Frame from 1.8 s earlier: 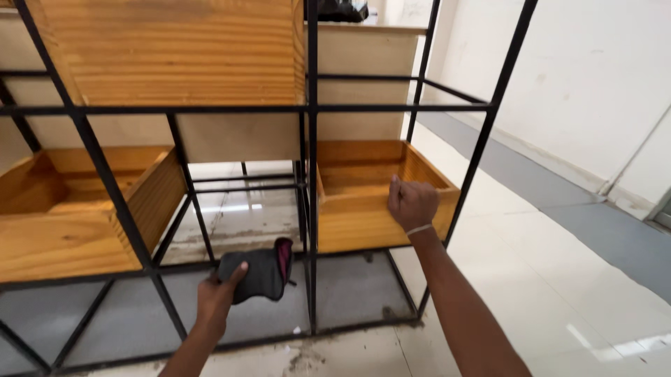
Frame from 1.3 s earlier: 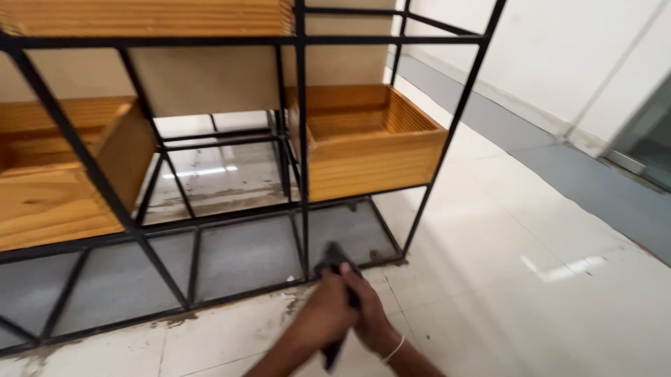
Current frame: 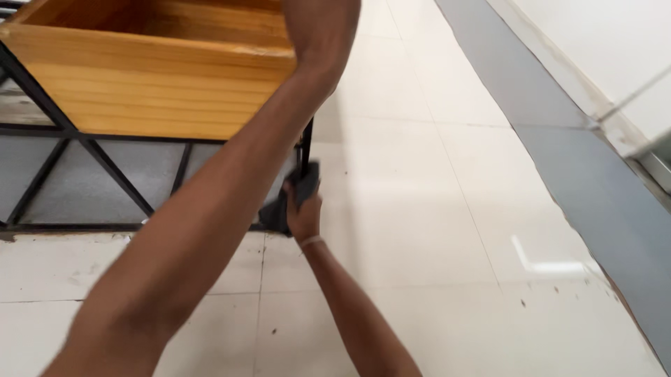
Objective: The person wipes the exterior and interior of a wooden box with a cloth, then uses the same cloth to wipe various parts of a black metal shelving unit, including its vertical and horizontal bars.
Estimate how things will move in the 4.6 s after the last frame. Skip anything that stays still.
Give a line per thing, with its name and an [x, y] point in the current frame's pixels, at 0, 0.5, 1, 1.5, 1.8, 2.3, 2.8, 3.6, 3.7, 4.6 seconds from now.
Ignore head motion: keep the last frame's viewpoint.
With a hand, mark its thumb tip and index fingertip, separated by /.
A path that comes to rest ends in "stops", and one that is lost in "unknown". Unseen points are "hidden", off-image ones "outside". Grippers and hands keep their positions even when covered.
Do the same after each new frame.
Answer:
dark grey cloth with magenta lining: [289, 199] [334, 184] [328, 176] [322, 166] [275, 192] [171, 199] [130, 215] outside outside [161, 115]
right hand: [288, 184]/[302, 171] [342, 157]/[331, 161] [269, 118]/[272, 110] [322, 145]/[312, 148] [262, 190]/[267, 185] [183, 174]/[178, 179] [124, 196]/[141, 197] outside outside [163, 100]/[172, 93]

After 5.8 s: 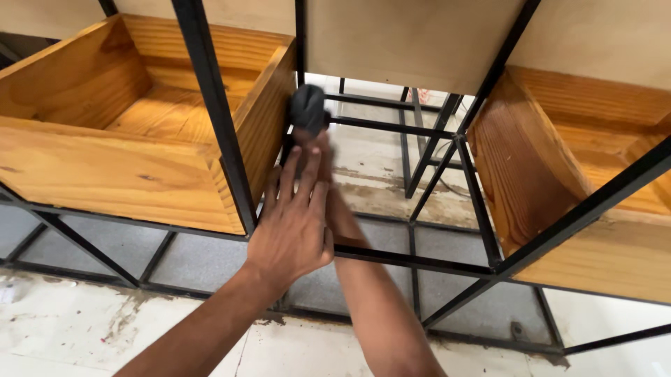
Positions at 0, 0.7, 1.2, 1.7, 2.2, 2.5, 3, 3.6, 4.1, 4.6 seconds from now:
dark grey cloth with magenta lining: [308, 110] [289, 183] [273, 244] [300, 249] [310, 168] [332, 195] [243, 334] [88, 222] [115, 281] outside
left hand: [318, 225]/[316, 181] [334, 219]/[322, 174] [188, 255]/[171, 217] [60, 293]/[58, 244] outside outside outside [10, 166]/[29, 171] outside/[16, 178] outside
right hand: [298, 136]/[297, 139] [324, 202]/[305, 185] [266, 246]/[258, 235] [296, 228]/[294, 229] [294, 174]/[294, 168] [324, 211]/[325, 208] [257, 324]/[261, 295] [73, 190]/[102, 203] [109, 265]/[118, 267] outside

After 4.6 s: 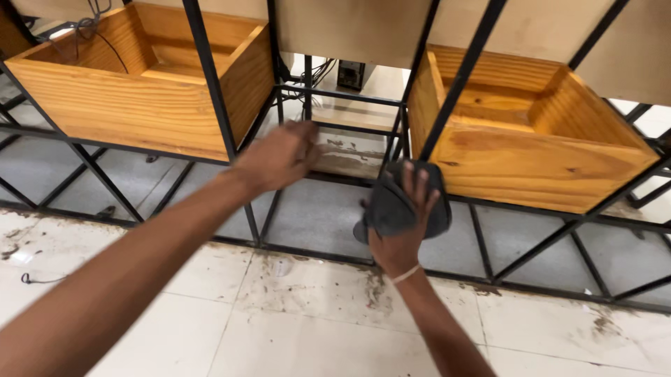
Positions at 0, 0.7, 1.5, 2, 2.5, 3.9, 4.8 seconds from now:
dark grey cloth with magenta lining: [405, 202] [323, 181] [254, 240] [395, 183] [386, 157] [359, 98] [392, 157]
left hand: [318, 153]/[312, 151] [257, 129]/[253, 125] [242, 169]/[244, 159] [316, 187]/[299, 180] [319, 180]/[296, 177] [303, 165]/[278, 178] [296, 165]/[273, 181]
right hand: [376, 211]/[384, 184] [311, 189]/[300, 166] [250, 218]/[255, 202] [396, 167]/[401, 167] [381, 147]/[393, 149] [362, 110]/[367, 86] [377, 145]/[392, 125]

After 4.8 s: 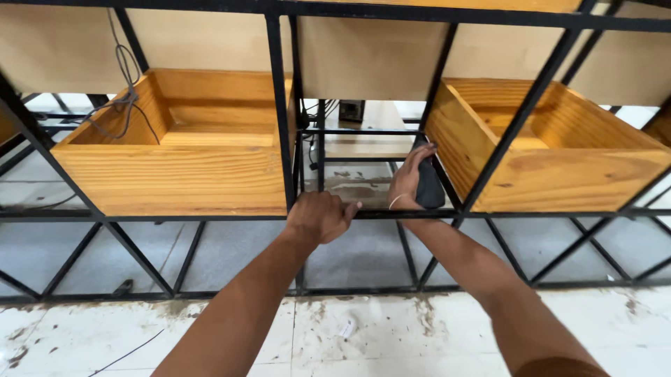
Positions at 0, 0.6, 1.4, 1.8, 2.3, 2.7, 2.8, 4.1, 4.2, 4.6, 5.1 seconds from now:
dark grey cloth with magenta lining: [428, 180] [378, 250] [310, 153] [322, 185] [329, 162] [332, 269] [320, 275] [277, 245] [316, 222] [78, 226] [28, 211]
left hand: [360, 202]/[333, 221] [361, 207]/[335, 221] [355, 209]/[329, 221] [352, 221]/[345, 191] [132, 242]/[127, 216] [74, 168]/[86, 182] [96, 180]/[98, 192] [93, 182]/[98, 197] [95, 183]/[100, 197] outside outside
right hand: [411, 171]/[423, 151] [389, 241]/[388, 235] [295, 158]/[294, 153] [332, 200]/[320, 187] [323, 176]/[323, 158] [327, 252]/[320, 248] [322, 262]/[314, 257] [273, 245]/[292, 240] [305, 206]/[323, 205] [80, 250]/[76, 213] outside/[11, 188]

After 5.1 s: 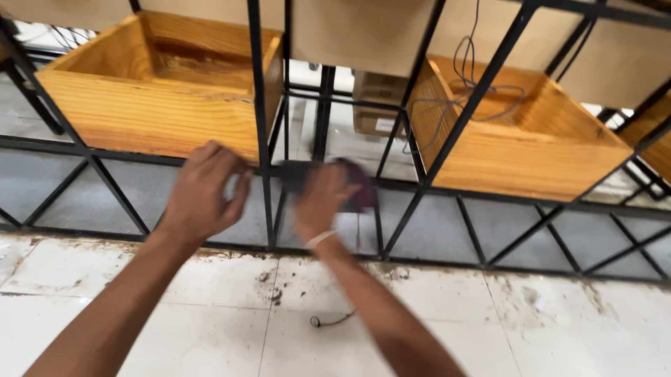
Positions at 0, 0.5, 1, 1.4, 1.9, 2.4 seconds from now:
dark grey cloth with magenta lining: [329, 185] [296, 209] [259, 192] [261, 259] [309, 158] [303, 175]
left hand: [247, 172]/[244, 167] [273, 143]/[271, 136] [226, 163]/[229, 149] [302, 188]/[295, 176] [343, 192]/[324, 180] [355, 194]/[334, 187]
right hand: [292, 192]/[322, 164] [292, 212]/[291, 187] [260, 184]/[262, 184] [273, 247]/[271, 236] [307, 159]/[302, 158] [305, 193]/[304, 195]

